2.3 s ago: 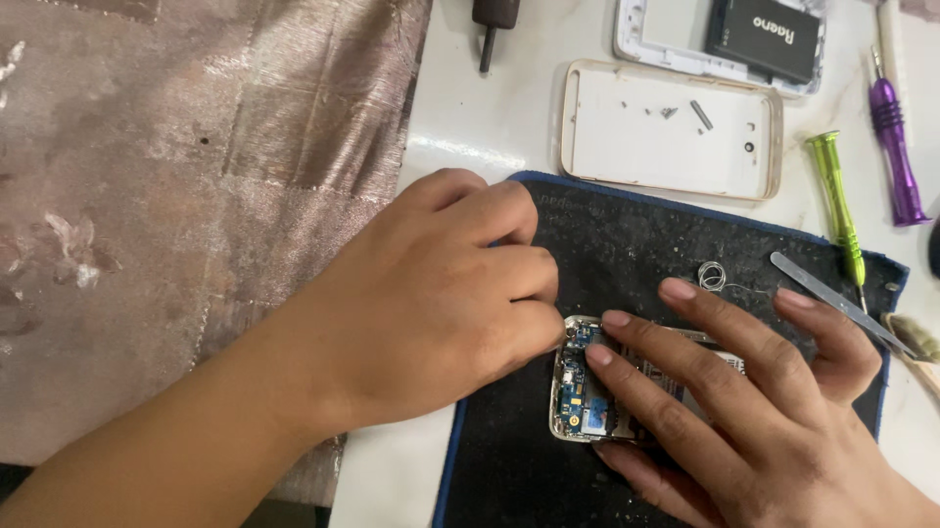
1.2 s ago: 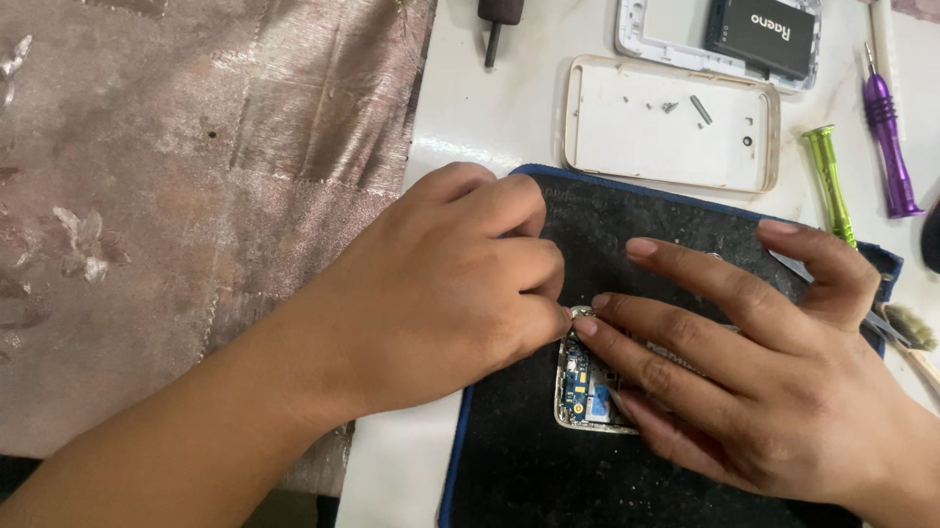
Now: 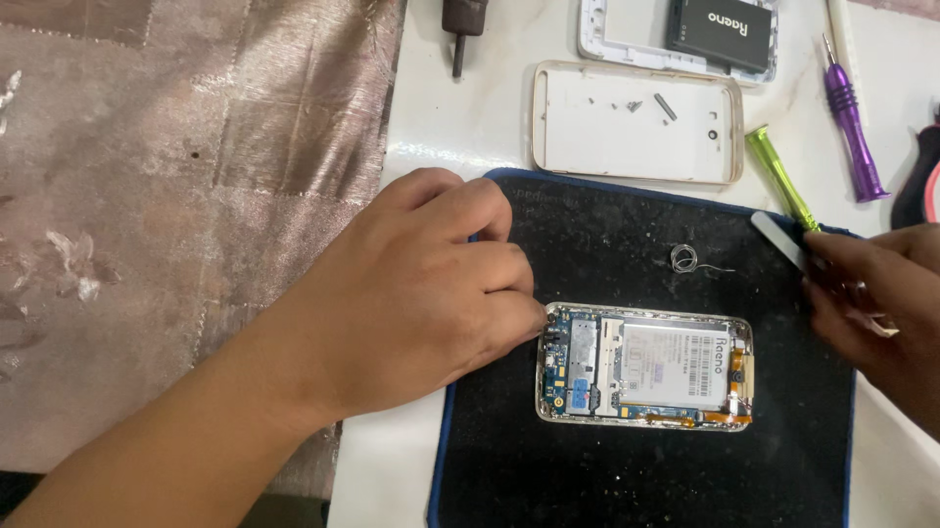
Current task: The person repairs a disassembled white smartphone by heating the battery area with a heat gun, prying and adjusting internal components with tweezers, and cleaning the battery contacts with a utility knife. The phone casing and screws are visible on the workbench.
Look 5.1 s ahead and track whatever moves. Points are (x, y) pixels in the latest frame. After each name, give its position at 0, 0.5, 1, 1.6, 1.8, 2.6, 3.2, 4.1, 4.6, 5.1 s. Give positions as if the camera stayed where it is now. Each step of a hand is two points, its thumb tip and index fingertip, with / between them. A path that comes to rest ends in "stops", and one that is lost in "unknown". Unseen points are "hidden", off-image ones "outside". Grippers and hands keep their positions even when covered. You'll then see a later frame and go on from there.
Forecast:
metal tweezers: (812, 267) (721, 257) (650, 291) (650, 294) (655, 293) (649, 294) (647, 281) (648, 266) (649, 267) (660, 265)
left hand: (531, 340)/(513, 334) (521, 340)/(525, 327) (524, 332)/(521, 328) (528, 333)/(521, 327) (523, 330)/(522, 326) (522, 324)/(530, 322) (520, 329)/(533, 322) (514, 328)/(528, 325) (515, 330)/(537, 321) (522, 323)/(536, 320)
right hand: (827, 303)/(822, 253) (689, 302)/(717, 250) (621, 317)/(671, 266) (619, 321)/(670, 273) (620, 320)/(670, 273) (624, 327)/(660, 274) (616, 323)/(634, 272) (620, 305)/(646, 269) (616, 306)/(644, 267) (630, 306)/(653, 263)

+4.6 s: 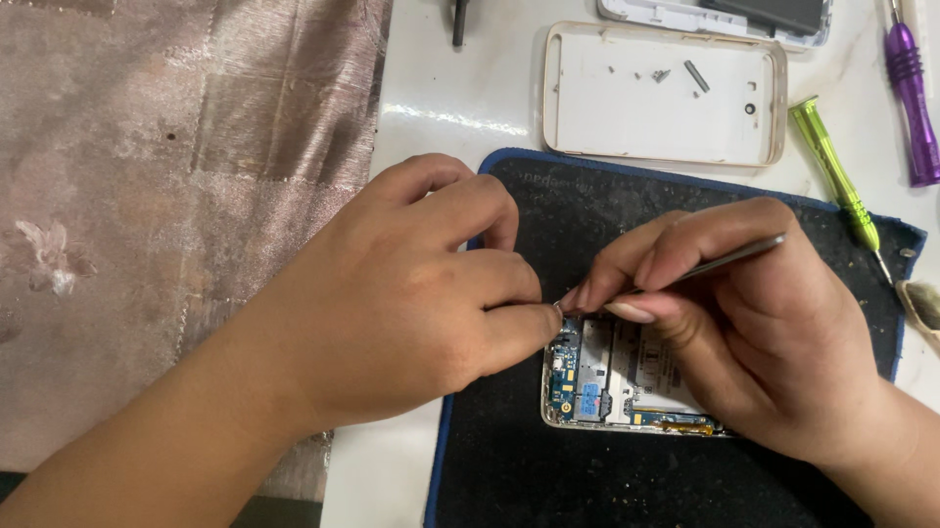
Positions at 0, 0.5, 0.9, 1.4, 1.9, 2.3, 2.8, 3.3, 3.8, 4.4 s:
metal tweezers: (679, 277) (690, 277) (687, 280) (678, 274) (681, 271) (680, 272) (683, 276) (677, 277) (675, 266) (642, 231)
right hand: (633, 305)/(666, 263) (648, 307)/(677, 259) (639, 311)/(674, 267) (630, 304)/(665, 261) (634, 304)/(664, 260) (633, 303)/(667, 260) (636, 309)/(666, 260) (634, 308)/(662, 265) (635, 302)/(660, 259) (622, 263)/(632, 235)

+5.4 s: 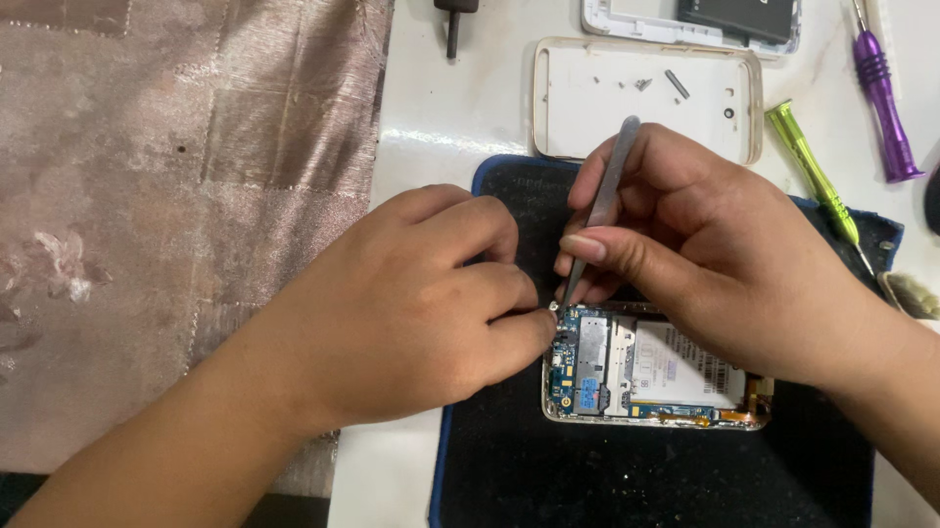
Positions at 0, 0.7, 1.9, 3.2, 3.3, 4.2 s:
metal tweezers: (599, 210) (611, 218) (623, 218) stops
left hand: (517, 325)/(534, 325) (525, 332)/(537, 322) (523, 323)/(536, 313) (520, 323)/(515, 322) (521, 319)/(515, 320) (522, 319)/(487, 337)
right hand: (591, 242)/(577, 215) (599, 257)/(594, 227) (610, 248)/(610, 222) (609, 256)/(608, 227) stops

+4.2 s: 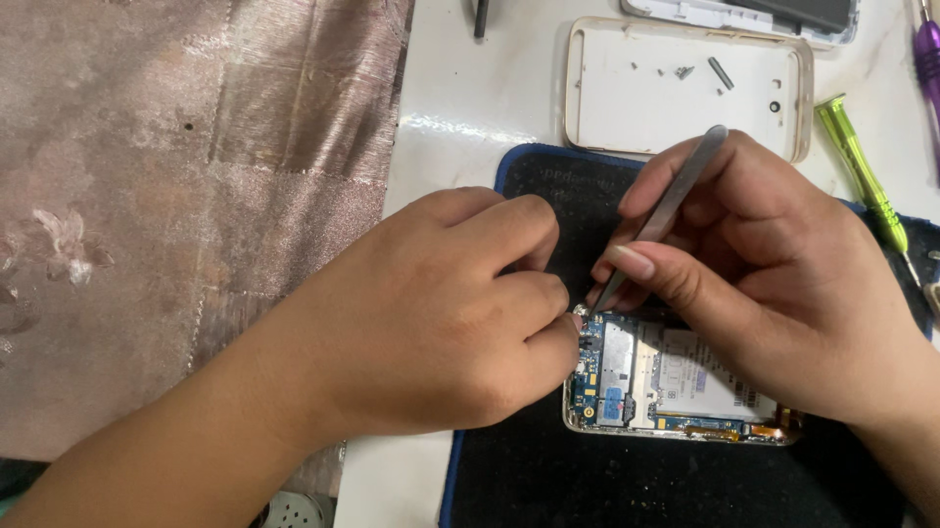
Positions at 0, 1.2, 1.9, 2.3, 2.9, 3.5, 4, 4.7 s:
left hand: (546, 321)/(509, 339) (545, 322)/(501, 341) (549, 316)/(501, 342) (533, 325)/(484, 346) (534, 325)/(486, 350) (550, 327)/(515, 339) (555, 319)/(517, 333) (558, 326)/(513, 342)
right hand: (643, 262)/(638, 222) (642, 250)/(619, 183) (641, 242)/(616, 179) (646, 245)/(625, 181) (649, 244)/(632, 191) (648, 247)/(628, 193) (647, 248)/(626, 193) (646, 246)/(641, 206)

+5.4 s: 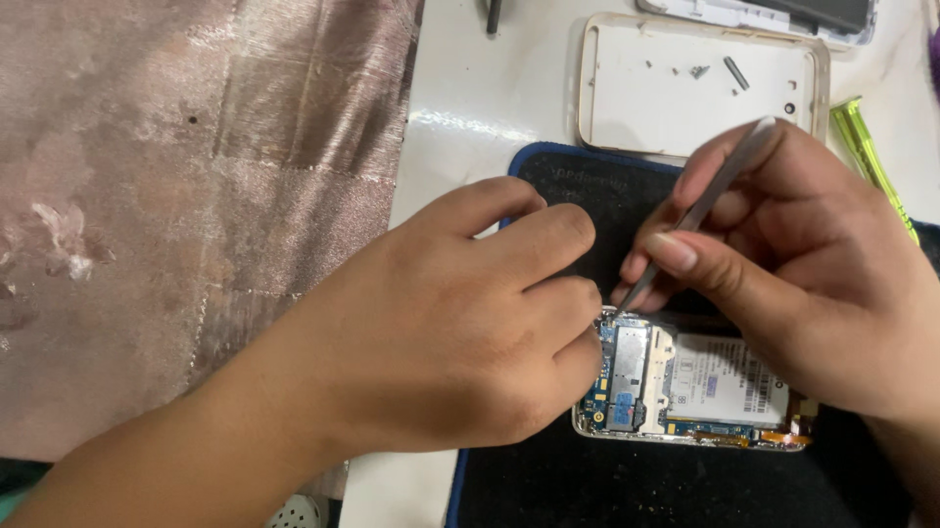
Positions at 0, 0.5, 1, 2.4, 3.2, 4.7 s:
metal tweezers: (693, 217) (685, 228) (693, 219) (776, 306) outside (902, 375)
left hand: (555, 345)/(520, 351) (583, 341)/(556, 348) (588, 368)/(600, 358) (614, 401)/(626, 382) (604, 402)/(610, 382) (597, 457)/(597, 392)
right hand: (674, 241)/(678, 204) (666, 266)/(672, 230) (673, 249)/(676, 214) (715, 338)/(752, 298) outside (839, 419)/(892, 327)

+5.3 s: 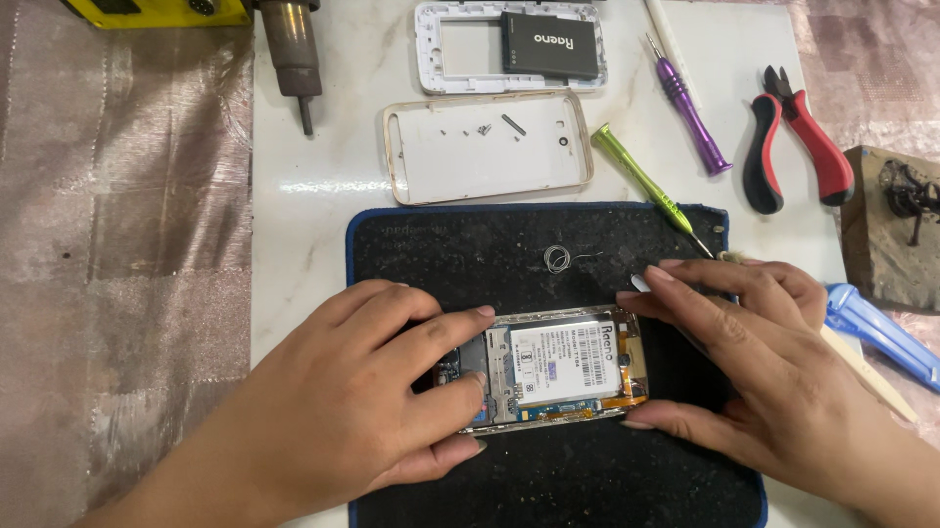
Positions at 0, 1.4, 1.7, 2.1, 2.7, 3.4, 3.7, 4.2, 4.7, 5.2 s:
black Raeno phone battery: (551, 45) (541, 41) (554, 37) (661, 24) (669, 98) (657, 118) (642, 124) stops
white plastic phone midframe: (502, 48) (502, 48) (502, 48) (502, 48) (502, 48) (502, 48) (508, 48) (527, 36) (588, 204) (500, 280)
left hand: (470, 454)/(451, 402) (456, 429)/(433, 379) (453, 431)/(434, 376) (456, 434)/(432, 382) (451, 431)/(432, 375) (453, 434)/(439, 377) (451, 436)/(433, 379) (441, 412)/(443, 372) (385, 353)/(392, 333) (432, 338)/(408, 246)
right hand: (647, 429)/(659, 267) (567, 75)/(548, 6) (570, 81)/outside (666, 39)/(679, 8) (665, 111)/(670, 71) (661, 123)/(681, 68) (631, 95)/(621, 63) (658, 73)/(675, 56) (746, 197)/(735, 187) (679, 250)/(664, 235)

